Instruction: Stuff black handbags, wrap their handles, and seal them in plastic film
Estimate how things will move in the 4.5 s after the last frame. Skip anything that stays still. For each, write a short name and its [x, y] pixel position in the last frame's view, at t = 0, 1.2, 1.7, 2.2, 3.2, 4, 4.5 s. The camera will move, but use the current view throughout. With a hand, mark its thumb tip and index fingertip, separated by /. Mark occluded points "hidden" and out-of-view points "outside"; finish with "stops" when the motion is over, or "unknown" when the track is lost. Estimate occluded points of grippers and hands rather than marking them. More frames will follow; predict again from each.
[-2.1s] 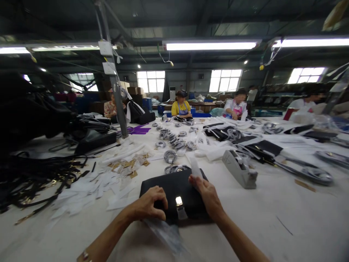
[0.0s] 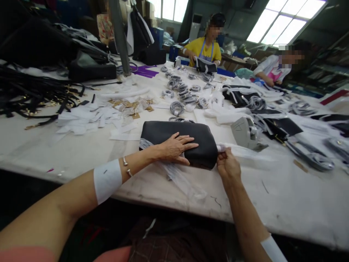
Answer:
black handbag: [179, 144] [176, 141] [179, 138] [183, 138] [179, 140] stops
translucent white wrapping strip: [177, 176] [175, 171] [174, 172] [180, 176] [210, 145] [182, 143] [178, 144]
left hand: [189, 164]/[199, 146] [189, 164]/[194, 151] [167, 180]/[167, 169] [175, 169]/[171, 170] [206, 146]/[204, 148] [199, 160]/[210, 150] [204, 163]/[213, 151]
right hand: [228, 144]/[224, 146] [201, 141]/[199, 142] [202, 141]/[200, 141] [204, 140]/[202, 142] [225, 138]/[219, 140] [215, 143]/[211, 143] [232, 144]/[226, 142]

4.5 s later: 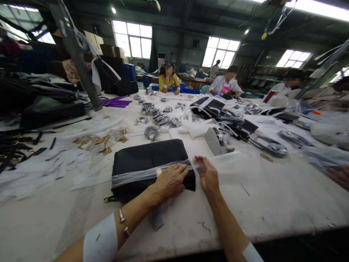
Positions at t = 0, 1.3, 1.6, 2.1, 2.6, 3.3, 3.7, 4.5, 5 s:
translucent white wrapping strip: [155, 172] [154, 172] [153, 172] [150, 170] [158, 171] [146, 174] [147, 175] [153, 173] [153, 171]
left hand: [185, 186]/[190, 170] [187, 182]/[191, 176] [185, 186]/[187, 180] [170, 162]/[174, 159] [157, 190]/[158, 173] [136, 177]/[136, 177] [144, 159]/[138, 169] [134, 176]/[140, 173] [138, 177]/[141, 178]
right hand: [204, 157]/[200, 157] [179, 156]/[174, 152] [181, 152]/[175, 149] [177, 154]/[172, 151] [165, 161]/[160, 156] [151, 178]/[147, 167] [150, 179]/[146, 167] [160, 170]/[158, 166] [147, 192]/[142, 178]

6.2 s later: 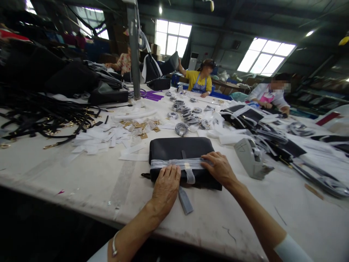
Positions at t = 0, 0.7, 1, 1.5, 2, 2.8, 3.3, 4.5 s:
left hand: [175, 177]/[180, 167] [165, 160]/[167, 157] [169, 163]/[167, 164] [174, 163]/[171, 164] [174, 160]/[171, 161] [176, 182]/[178, 172] [174, 182]/[176, 171] [164, 186]/[172, 174]
right hand: [202, 162]/[200, 159] [178, 178]/[177, 165] [180, 170]/[178, 163] [185, 165]/[182, 166] [187, 161]/[185, 163] [185, 162]/[183, 162] [181, 170]/[175, 170] [195, 159]/[190, 154]

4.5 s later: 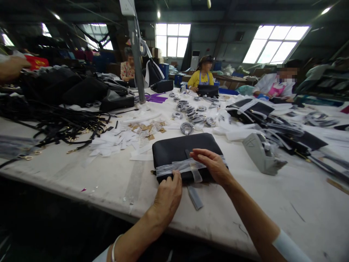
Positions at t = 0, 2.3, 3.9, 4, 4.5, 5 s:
translucent white wrapping strip: [185, 166] [185, 161] [180, 158] [180, 159] [181, 159] [185, 161]
small piece of clear tape: hidden hidden hidden hidden [286, 158] [267, 163]
left hand: [172, 183]/[179, 171] [163, 173]/[169, 162] [159, 173]/[167, 163] [160, 173]/[167, 163] stops
right hand: [200, 155]/[195, 151] [205, 156]/[205, 154] [295, 147]/[294, 150] [285, 152]/[285, 157] [289, 154]/[289, 157] [266, 163]/[268, 164]

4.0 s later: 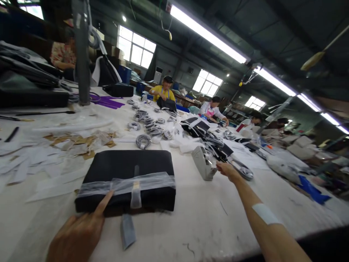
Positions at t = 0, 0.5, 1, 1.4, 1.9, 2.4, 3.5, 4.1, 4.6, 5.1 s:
black handbag: [130, 181] [130, 181] [130, 181] [130, 181] [130, 181] [130, 181] [130, 181] [141, 202] [145, 252] [143, 261]
translucent white wrapping strip: [130, 184] [131, 183] [136, 186] [144, 185] [135, 187] [136, 187] [139, 181] hidden hidden hidden
small piece of clear tape: hidden [217, 166] [207, 173] [101, 192] [108, 192] [110, 193] hidden hidden hidden hidden
left hand: [95, 214]/[110, 194] [97, 213]/[109, 194] [96, 217]/[112, 192] [95, 223]/[111, 195] [95, 221]/[109, 198] [95, 220]/[109, 199] [74, 199]/[66, 185] [67, 246]/[70, 226] [53, 239]/[66, 231] outside
right hand: [216, 161]/[216, 165] [218, 163]/[218, 165] [207, 173]/[208, 173] [95, 198]/[97, 182] [110, 193]/[112, 188] [110, 185]/[110, 173] [180, 172]/[179, 169] [189, 211]/[194, 190] [210, 219]/[207, 211] outside/[205, 253]

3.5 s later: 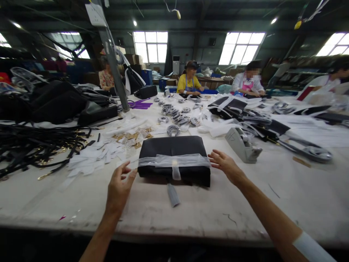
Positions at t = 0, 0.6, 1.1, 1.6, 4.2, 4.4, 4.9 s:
black handbag: [174, 161] [178, 176] [188, 210] [187, 214] [189, 207] [186, 194] [185, 178]
left hand: [135, 170]/[130, 163] [139, 196]/[138, 186] [131, 191]/[136, 189] [135, 233]/[145, 211] [136, 237]/[142, 207] [150, 187]/[148, 182] [157, 171]/[149, 174]
right hand: [211, 153]/[210, 151] [224, 185]/[227, 168] [249, 195]/[246, 189] outside/[244, 221] unknown

